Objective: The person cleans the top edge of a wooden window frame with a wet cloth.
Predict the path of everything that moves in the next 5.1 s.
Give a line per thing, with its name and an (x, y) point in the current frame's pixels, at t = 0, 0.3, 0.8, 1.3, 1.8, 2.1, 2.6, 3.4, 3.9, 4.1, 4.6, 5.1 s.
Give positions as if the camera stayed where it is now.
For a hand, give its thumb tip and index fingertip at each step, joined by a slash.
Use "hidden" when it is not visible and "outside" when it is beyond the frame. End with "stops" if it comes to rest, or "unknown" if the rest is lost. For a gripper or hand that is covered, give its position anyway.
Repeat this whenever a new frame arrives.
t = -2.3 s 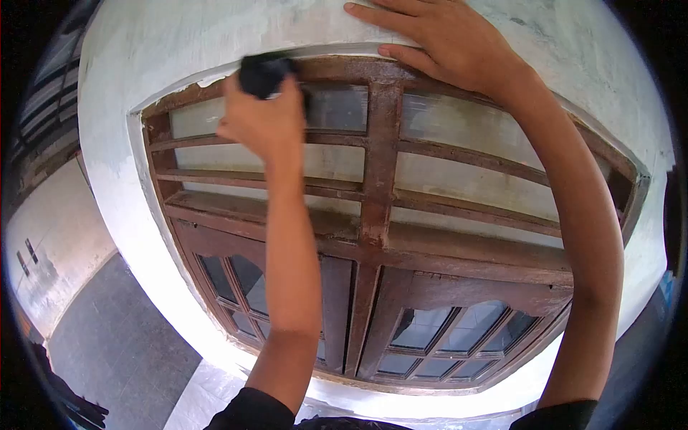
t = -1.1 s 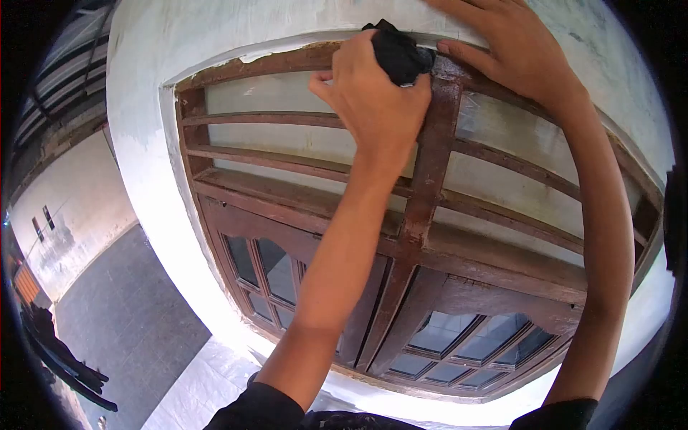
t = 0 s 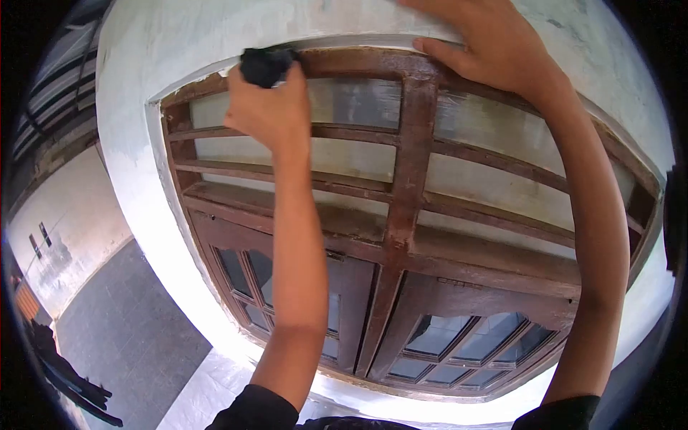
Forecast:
black cloth: (267, 67) (395, 61) (268, 66) (242, 73) (309, 64) (226, 78) (314, 62) (268, 67) (217, 81) (304, 64) (207, 84) (253, 71)
left hand: (289, 60)/(262, 64) (412, 77)/(373, 38) (287, 65)/(259, 66) (255, 72)/(227, 72) (306, 72)/(273, 64) (239, 76)/(215, 77) (327, 75)/(289, 50) (286, 74)/(256, 62) (233, 73)/(213, 74) (316, 71)/(278, 52) (218, 78)/(202, 82) (267, 73)/(233, 64)
right hand: (427, 38)/outside (426, 44)/outside (396, 37)/outside (305, 42)/(271, 12) (308, 45)/(261, 15) (316, 51)/(267, 15) (327, 47)/(263, 18) (330, 45)/(267, 13) (320, 47)/(269, 13) (323, 46)/(267, 15) (322, 42)/(267, 12) (341, 45)/(276, 12)

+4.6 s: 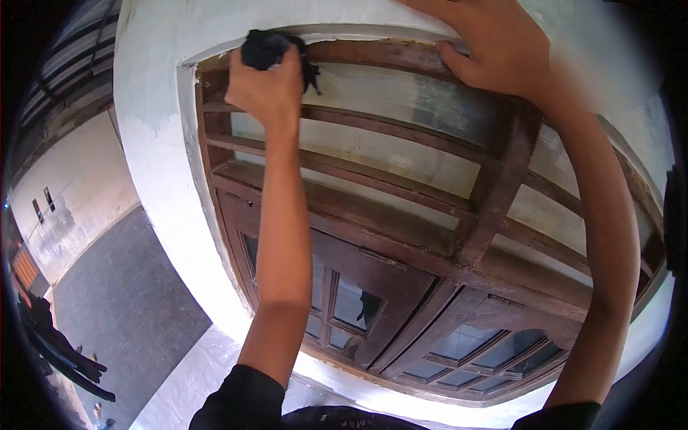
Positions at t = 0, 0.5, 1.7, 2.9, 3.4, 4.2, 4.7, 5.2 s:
black cloth: (271, 51) (342, 47) (336, 47) (250, 53) (322, 46) (299, 46) (233, 56) (215, 61)
left hand: (287, 45)/(263, 48) (358, 53)/(318, 33) (356, 54)/(318, 39) (266, 48)/(245, 48) (341, 51)/(301, 31) (315, 52)/(284, 35) (247, 51)/(231, 52) (230, 52)/(214, 59)
right hand: (446, 41)/outside (467, 53)/outside (455, 51)/outside (454, 55)/outside (353, 46)/(295, 1) (342, 29)/outside (337, 32)/outside (342, 29)/outside

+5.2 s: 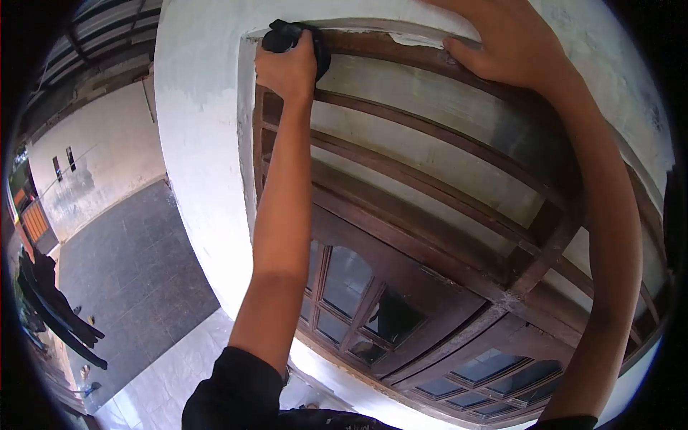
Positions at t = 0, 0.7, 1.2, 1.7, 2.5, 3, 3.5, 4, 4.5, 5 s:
black cloth: (290, 39) (315, 38) (358, 39) (291, 37) (260, 48) (331, 37) (338, 37) (279, 40) (330, 36) (339, 37)
left hand: (310, 33)/(289, 37) (332, 35)/(307, 30) (364, 41)/(344, 33) (308, 35)/(294, 37) (276, 43)/(263, 49) (351, 38)/(330, 31) (357, 39)/(341, 35) (294, 32)/(287, 37) (349, 35)/(331, 30) (351, 37)/(331, 32)
right hand: (458, 42)/outside (460, 41)/outside (453, 41)/outside (455, 41)/outside (404, 28)/outside stops

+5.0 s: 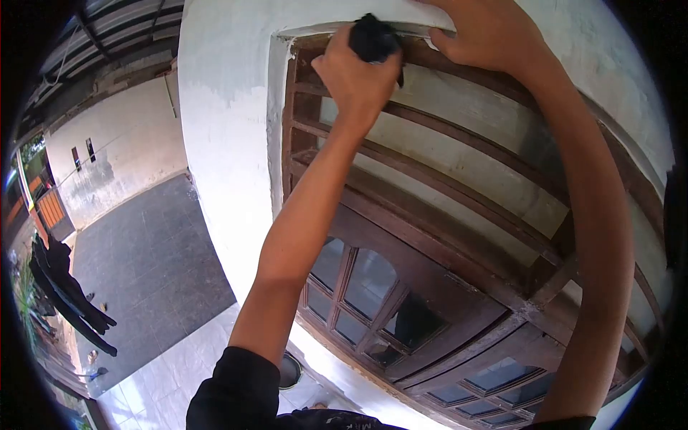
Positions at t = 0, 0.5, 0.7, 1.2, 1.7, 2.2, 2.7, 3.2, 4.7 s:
black cloth: (374, 40) (308, 40) (332, 38) (293, 39) (302, 39) (283, 38) (282, 42) (282, 39) (286, 45)
left hand: (386, 40)/(366, 35) (321, 36)/(303, 40) (350, 38)/(336, 37) (304, 37)/(277, 39) (315, 43)/(294, 41) (295, 43)/(270, 41) (297, 41)/(269, 37) (295, 43)/(275, 37) (296, 40)/(264, 26)

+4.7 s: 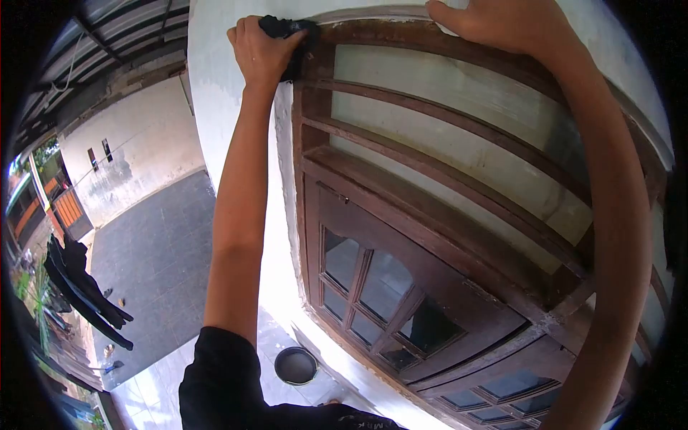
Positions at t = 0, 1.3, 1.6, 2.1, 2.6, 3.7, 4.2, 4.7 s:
black cloth: (290, 39) (281, 50) (287, 47) (284, 51) (278, 54) (289, 38) (283, 50) (276, 55)
left hand: (300, 32)/(264, 21) (289, 33)/(256, 21) (304, 31)/(264, 21) (296, 35)/(256, 28) (286, 36)/(251, 35) (308, 27)/(271, 8) (295, 32)/(257, 19) (285, 37)/(248, 36)

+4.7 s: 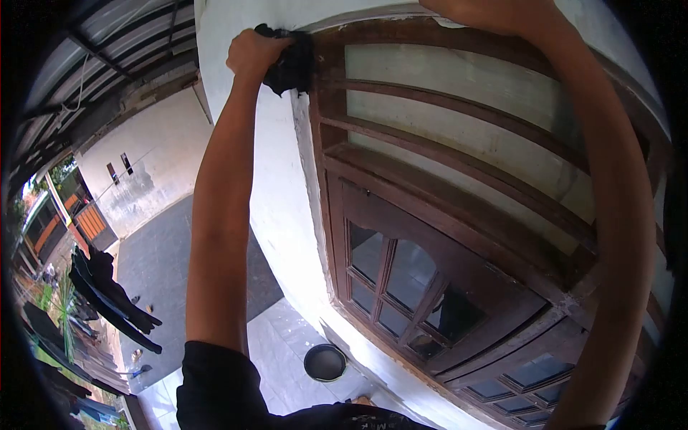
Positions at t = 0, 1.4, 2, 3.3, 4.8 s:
black cloth: (288, 60) (323, 191) (411, 256) (432, 241) (419, 286)
left hand: (295, 42)/(258, 44) (305, 172)/(314, 159) (400, 242)/(396, 181) (270, 262)/(269, 199) (321, 298)/(321, 246)

